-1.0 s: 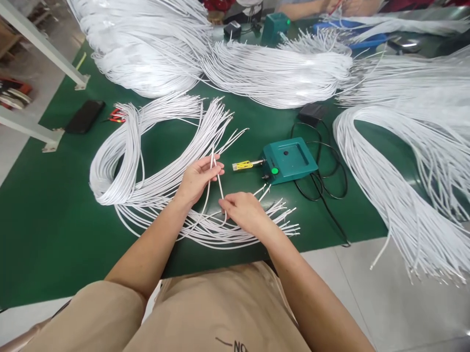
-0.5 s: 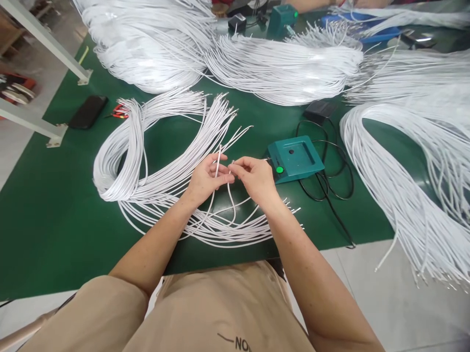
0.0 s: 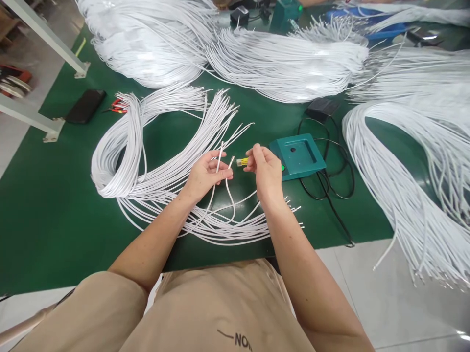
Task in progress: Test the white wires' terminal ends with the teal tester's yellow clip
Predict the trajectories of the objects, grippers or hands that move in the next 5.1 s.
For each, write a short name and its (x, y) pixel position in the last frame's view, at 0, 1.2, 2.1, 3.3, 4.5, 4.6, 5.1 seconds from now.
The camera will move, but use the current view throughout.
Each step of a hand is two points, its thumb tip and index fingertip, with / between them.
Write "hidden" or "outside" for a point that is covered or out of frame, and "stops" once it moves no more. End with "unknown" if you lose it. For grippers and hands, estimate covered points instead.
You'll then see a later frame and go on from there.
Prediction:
single white wire: (228, 189) (228, 190) (229, 191) (236, 184) (243, 180) (272, 201) hidden
single white wire: (217, 172) (220, 173) (223, 175) (226, 176) (225, 180) (227, 181) (238, 198)
left hand: (234, 172)/(224, 156) (234, 171)/(226, 157) (234, 174)/(236, 161) (241, 170)/(236, 159) (237, 168)/(236, 167) (237, 170)/(237, 167) (250, 185)/(245, 169)
right hand: (253, 145)/(244, 157) (233, 164)/(229, 159) (235, 166)/(233, 173) (259, 158)/(254, 161) (242, 204)/(238, 208) (247, 215)/(241, 214) (251, 171)/(252, 173)

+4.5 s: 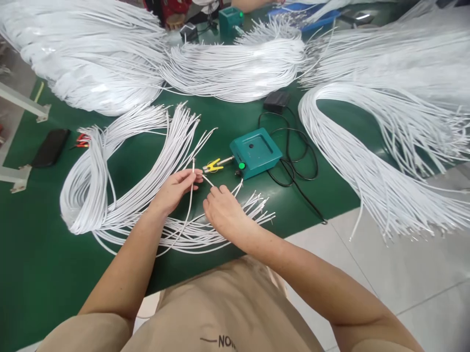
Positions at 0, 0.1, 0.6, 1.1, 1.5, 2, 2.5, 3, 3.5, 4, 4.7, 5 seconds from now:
single white wire: (211, 184) (242, 197) hidden hidden hidden hidden hidden hidden hidden hidden hidden hidden
single white wire: (192, 188) (193, 189) (202, 202) (204, 197) (203, 197) (202, 196) (198, 196) (201, 195) (203, 193) (205, 191) (199, 192) (198, 199)
left hand: (199, 174)/(202, 173) (200, 176)/(203, 173) (212, 188)/(208, 174) (210, 183)/(212, 182) (209, 184)/(211, 184) (206, 182)/(207, 182) (202, 180)/(202, 180) (202, 180)/(205, 168) (206, 176)/(200, 165) (207, 176)/(202, 165) (200, 176)/(195, 164) (203, 186)/(203, 178)
right hand: (212, 207)/(212, 211) (220, 216)/(215, 217) (208, 174)/(212, 175) (212, 171)/(210, 172) (208, 168)/(211, 172) (208, 172)/(210, 175) (203, 161)/(201, 170) (208, 172)/(209, 182) (221, 162)/(219, 160) (222, 158)/(218, 161) (230, 142)/(230, 132) (292, 132)/(285, 138)

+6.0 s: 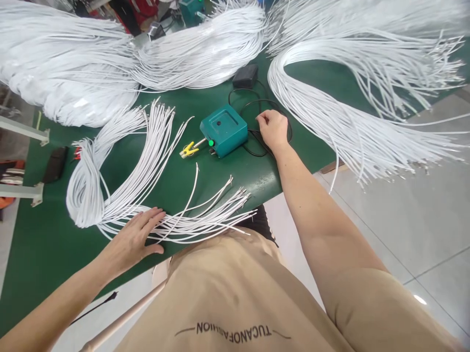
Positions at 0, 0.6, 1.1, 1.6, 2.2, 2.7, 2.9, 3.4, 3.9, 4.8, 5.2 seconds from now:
looped bundle of white wires: (104, 205) (117, 207) (85, 189) (93, 191) (107, 193) (102, 190) (79, 181) (88, 184) (84, 172) (92, 172) (100, 187)
single white wire: (194, 188) (202, 178) hidden hidden hidden hidden hidden hidden hidden hidden hidden
left hand: (163, 244)/(166, 215) (156, 226)/(161, 226) (50, 162)/(51, 161) unknown

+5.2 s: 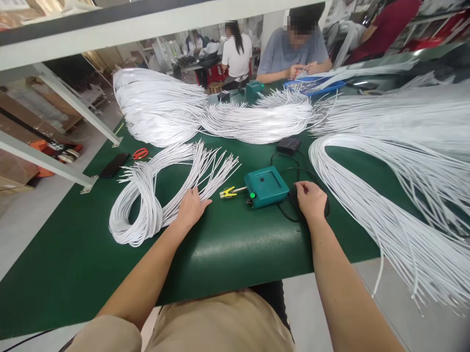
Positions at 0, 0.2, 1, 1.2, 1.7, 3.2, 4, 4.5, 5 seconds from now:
looped bundle of white wires: (147, 203) (145, 205) (132, 204) stops
small bunch of white wires: (209, 184) (214, 191) (215, 195) (207, 181) (180, 163) (201, 178) (208, 181) (206, 183) (203, 183)
single white wire: hidden hidden hidden hidden hidden (212, 186) (213, 204) stops
left hand: (208, 200)/(198, 190) (208, 202)/(204, 194) (204, 209)/(209, 204) (199, 200)/(203, 197) (183, 177)/(191, 169) (210, 177)/(210, 180) (218, 190)/(215, 188) (216, 191)/(211, 189) (214, 190)/(210, 188)
right hand: (298, 184)/(295, 188) (298, 184)/(295, 188) (298, 185)/(295, 188) (298, 185)/(295, 188) (296, 185)/(295, 188) (211, 180)/(215, 181) (213, 182)/(218, 186) (215, 176)/(214, 183) (213, 177)/(214, 184)

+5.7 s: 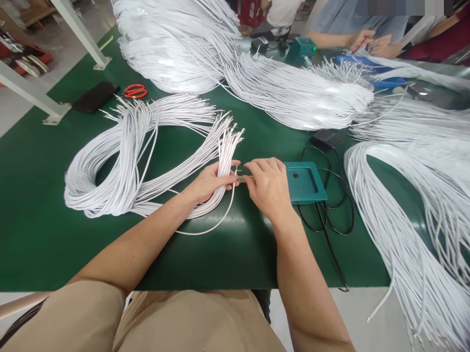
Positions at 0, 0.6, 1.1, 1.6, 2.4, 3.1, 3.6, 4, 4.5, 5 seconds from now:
right hand: (249, 173)/(246, 171) (256, 166)/(242, 164) (245, 169)/(241, 174) (246, 171)/(244, 177) (259, 174)/(254, 175) (239, 173)/(238, 179) (251, 166)/(248, 169) (243, 172)/(243, 180) (242, 170)/(242, 177) (259, 174)/(255, 177)

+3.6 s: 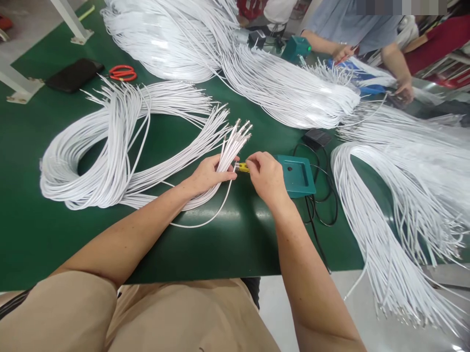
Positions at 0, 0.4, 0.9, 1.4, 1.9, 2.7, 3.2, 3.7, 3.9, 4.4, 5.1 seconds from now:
small bunch of white wires: (227, 155) (227, 156) (225, 154) (225, 154) (226, 156) (220, 154) (220, 146) stops
single white wire: (228, 190) (229, 191) (228, 190) (226, 190) (226, 190) (230, 229) (242, 220) stops
left hand: (237, 176)/(238, 162) (237, 177)/(239, 162) (236, 175)/(238, 161) (233, 173)/(235, 160) (234, 174)/(235, 162) (232, 164)/(231, 159) (233, 158)/(229, 159) (236, 166)/(226, 160) stops
right hand: (249, 160)/(245, 163) (241, 165)/(241, 174) (240, 164)/(240, 171) (256, 168)/(251, 171) (263, 163)/(263, 156) (213, 216)/(218, 220) (236, 149)/(237, 155) (246, 146)/(241, 153) (234, 154)/(236, 159) (237, 156)/(233, 150) (238, 160)/(241, 164)

